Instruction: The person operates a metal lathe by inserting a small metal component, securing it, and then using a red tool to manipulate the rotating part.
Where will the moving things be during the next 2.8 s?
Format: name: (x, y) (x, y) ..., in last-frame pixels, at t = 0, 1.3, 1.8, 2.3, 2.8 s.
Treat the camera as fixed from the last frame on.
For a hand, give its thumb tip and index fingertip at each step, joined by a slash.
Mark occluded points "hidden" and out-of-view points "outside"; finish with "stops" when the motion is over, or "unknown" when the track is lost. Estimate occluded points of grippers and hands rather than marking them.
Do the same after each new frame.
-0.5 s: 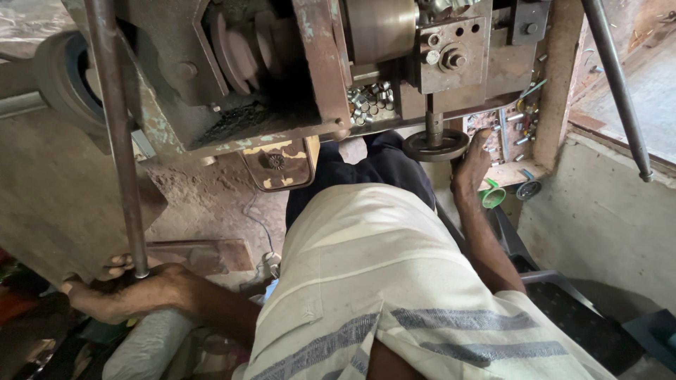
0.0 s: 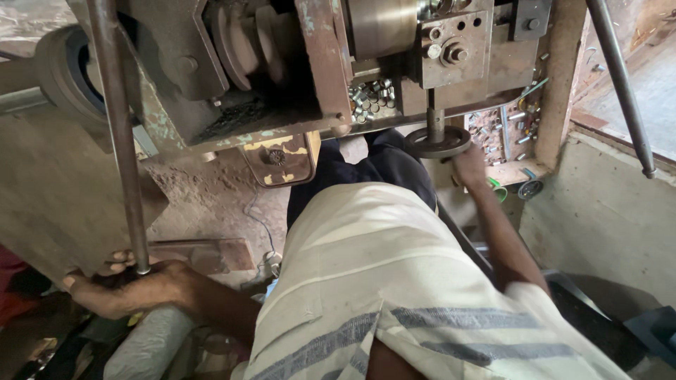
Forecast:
long steel lever: (120, 135) (123, 137) (122, 136) (128, 139) (136, 140)
left hand: (74, 284)/(71, 259) (78, 296)/(79, 267) (76, 298)/(81, 265) (79, 290)/(72, 262) (133, 265)/(95, 285)
right hand: (443, 149)/(440, 146) (469, 139)/(444, 139) (492, 130)/(455, 145) (426, 147)/(423, 147) (435, 147)/(426, 138)

